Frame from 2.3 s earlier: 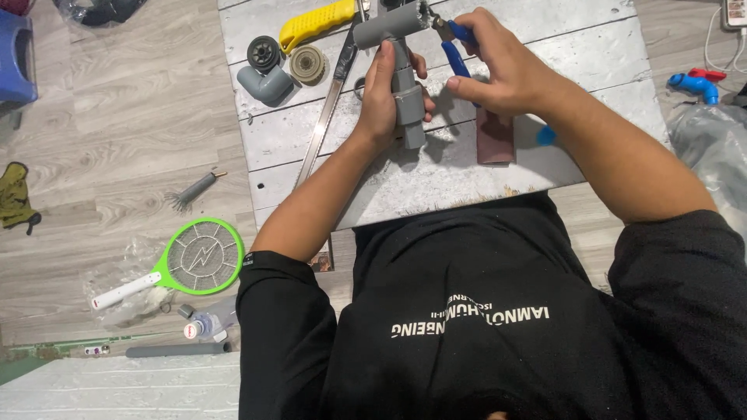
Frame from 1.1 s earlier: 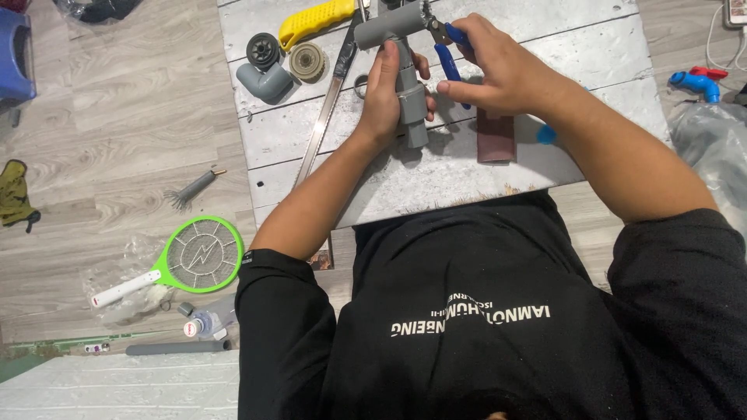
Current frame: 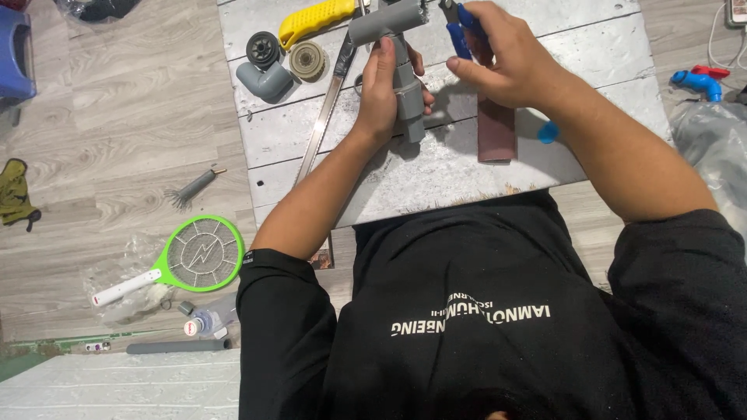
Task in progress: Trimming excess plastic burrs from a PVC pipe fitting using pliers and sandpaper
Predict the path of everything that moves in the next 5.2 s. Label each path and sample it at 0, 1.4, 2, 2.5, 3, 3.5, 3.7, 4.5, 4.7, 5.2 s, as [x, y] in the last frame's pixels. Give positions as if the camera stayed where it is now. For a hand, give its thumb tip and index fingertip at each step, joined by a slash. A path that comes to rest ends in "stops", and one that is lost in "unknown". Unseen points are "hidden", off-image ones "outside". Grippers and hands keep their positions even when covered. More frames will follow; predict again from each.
gray T-shaped PVC pipe fitting: [400, 63] [401, 62] [401, 63] [399, 62] [398, 61] [397, 62] [399, 50] [409, 45] stops
blue-handled cutting pliers: [461, 26] [457, 50] [457, 51] [452, 42] [452, 35] [470, 20] [473, 16] [471, 27] [467, 24] [467, 31]
left hand: [387, 41]/[413, 58] [393, 45]/[409, 55] [396, 42]/[409, 57] [389, 38]/[408, 63] [392, 38]/[408, 65] [390, 43]/[407, 65] [415, 58]/[414, 51] [417, 57]/[399, 32] stops
right hand: [451, 64]/[456, 17] [449, 86]/[441, 47] [450, 80]/[449, 59] [443, 72]/[448, 42] [446, 61]/[456, 36] [459, 46]/[461, 22] [478, 33]/[448, 11] [472, 49]/[453, 12] [462, 54]/outside [461, 57]/[453, 19]

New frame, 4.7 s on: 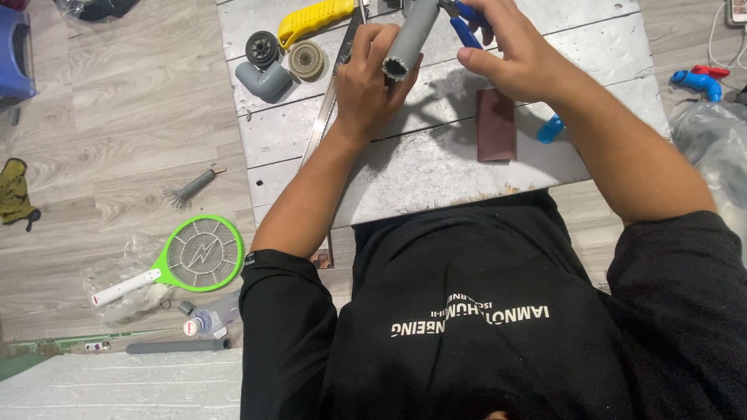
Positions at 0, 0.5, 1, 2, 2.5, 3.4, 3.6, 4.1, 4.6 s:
gray T-shaped PVC pipe fitting: [409, 44] [405, 46] [409, 48] [415, 55] [383, 48] [398, 58] stops
blue-handled cutting pliers: [466, 23] [466, 30] [467, 30] [476, 34] [478, 25] [464, 46] [471, 38] [463, 49] [464, 51]
left hand: [418, 56]/[397, 32] [417, 56]/[393, 27] [420, 59]/[399, 30] [417, 71]/[407, 39] [397, 51]/[401, 36] [415, 70]/[411, 44] [408, 67]/[411, 44] [411, 67]/[418, 55] [413, 66]/[422, 59]
right hand: [461, 53]/outside [460, 56]/[452, 18] [461, 60]/[452, 7] [474, 56]/[457, 36] [472, 49]/[455, 12] [473, 60]/[445, 60] [470, 60]/[453, 53] [460, 84]/[447, 68] [456, 86]/[442, 64]

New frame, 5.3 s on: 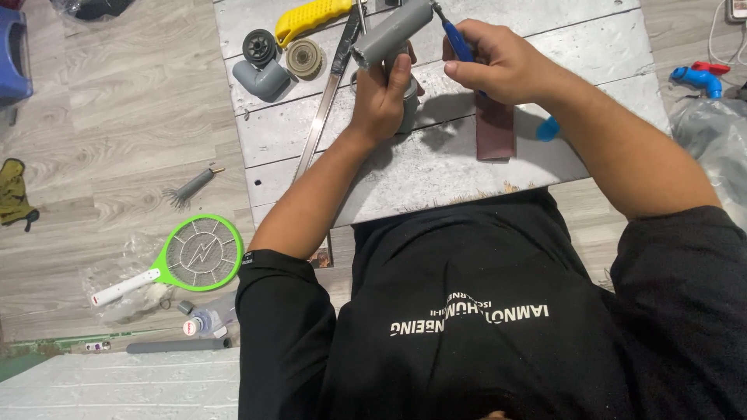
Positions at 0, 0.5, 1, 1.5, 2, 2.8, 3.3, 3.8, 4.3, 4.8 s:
blue-handled cutting pliers: [459, 43] [447, 34] [442, 47] [441, 48] [438, 53] [443, 49] stops
left hand: [406, 58]/[413, 69] [396, 42]/[372, 34] [407, 54]/[376, 39] [402, 56]/[373, 42] [406, 56]/[379, 57] [401, 55]/[380, 63] stops
right hand: [447, 69]/[449, 59] [438, 78]/[461, 25] [430, 92]/[456, 35] [429, 92]/[460, 35] [429, 94]/[456, 39] [431, 87]/[458, 42] [439, 80]/[457, 44] [432, 96]/[455, 46] [433, 99]/[453, 38] [434, 87]/[458, 41]

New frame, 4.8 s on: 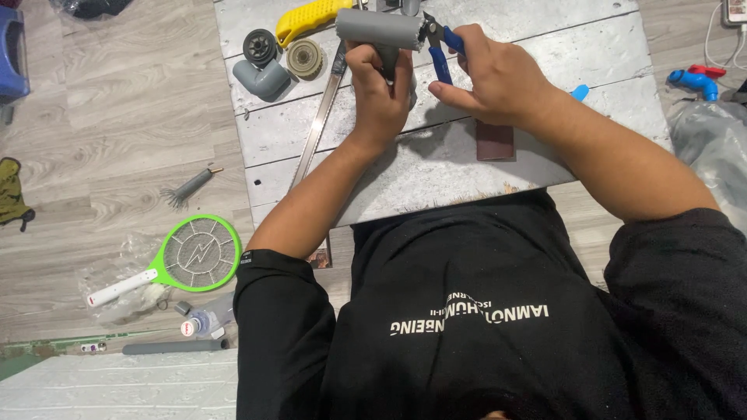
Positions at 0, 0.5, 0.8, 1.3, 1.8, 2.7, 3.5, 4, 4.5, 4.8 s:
gray T-shaped PVC pipe fitting: [388, 54] [387, 51] [390, 52] [390, 51] [392, 53] [390, 49] [405, 48] [408, 53] stops
blue-handled cutting pliers: [442, 45] [445, 44] [446, 46] [446, 48] [458, 46] [447, 35] [451, 25] stops
left hand: [401, 55]/[380, 66] [401, 51]/[379, 62] [406, 56]/[385, 61] [405, 55]/[383, 58] [406, 56]/[389, 59] [405, 44]/[380, 55] [412, 47]/[350, 8] [408, 43]/[355, 5] [413, 45]/[361, 9] [415, 49]/[367, 17]
right hand: [435, 88]/[459, 42] [442, 82]/[457, 45] [437, 92]/[459, 35] [438, 80]/[460, 40] [447, 81]/[468, 35] [440, 70]/[469, 22] [438, 63]/[465, 21] [438, 60]/[466, 28] [435, 66]/[463, 32] [436, 65]/[464, 34]

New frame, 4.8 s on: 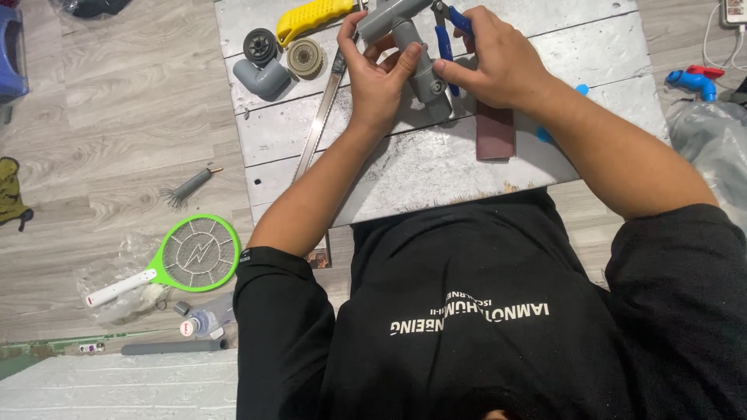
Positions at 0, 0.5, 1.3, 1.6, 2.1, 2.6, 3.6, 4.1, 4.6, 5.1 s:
gray T-shaped PVC pipe fitting: [414, 51] [416, 51] [420, 53] [420, 53] [413, 43] [414, 51] [414, 57] [412, 59] [399, 61] [393, 68]
blue-handled cutting pliers: [449, 26] [451, 25] [454, 36] [458, 35] [462, 32] [464, 22] hidden hidden [476, 9] [469, 30]
left hand: [416, 48]/[368, 16] [417, 49]/[371, 19] [426, 54]/[380, 24] [426, 52]/[380, 22] [420, 47]/[378, 17] [416, 45]/[375, 11] [414, 47]/[379, 19] [408, 40]/[383, 17] [397, 34]/[389, 15] [397, 36]/[395, 24]
right hand: [437, 64]/[465, 34] [442, 63]/[463, 29] [449, 61]/[471, 51] [452, 55]/[477, 55] [455, 55]/[476, 43] [468, 48]/[484, 30] unknown

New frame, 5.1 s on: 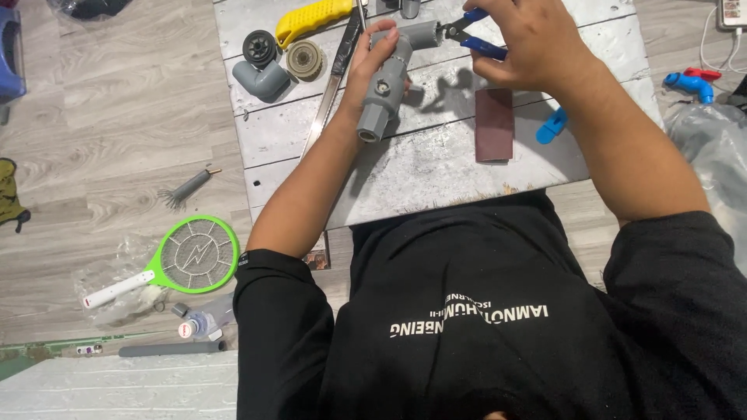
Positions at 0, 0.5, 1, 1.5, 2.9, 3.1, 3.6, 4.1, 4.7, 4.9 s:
gray T-shaped PVC pipe fitting: [393, 70] [391, 73] [392, 74] [395, 74] [398, 74] [395, 73] [411, 68] [417, 69] stops
blue-handled cutting pliers: [469, 33] [467, 42] [467, 42] [469, 41] [468, 41] [467, 38] [463, 30] [458, 40] stops
left hand: [398, 38]/[396, 26] [398, 35]/[400, 29] [401, 39]/[401, 33] [402, 40]/[403, 33] [400, 38]/[392, 28] [400, 41]/[398, 30] [399, 37]/[381, 25] [403, 40]/[378, 26] stops
right hand: [478, 51]/[472, 8] [474, 55]/[462, 9] [470, 46]/[467, 22] [471, 51]/[470, 21] [464, 52]/[477, 33] [463, 49]/[477, 28] [452, 62]/[463, 25] [448, 77]/[460, 45] [454, 56]/[444, 61] [456, 42]/[442, 64]

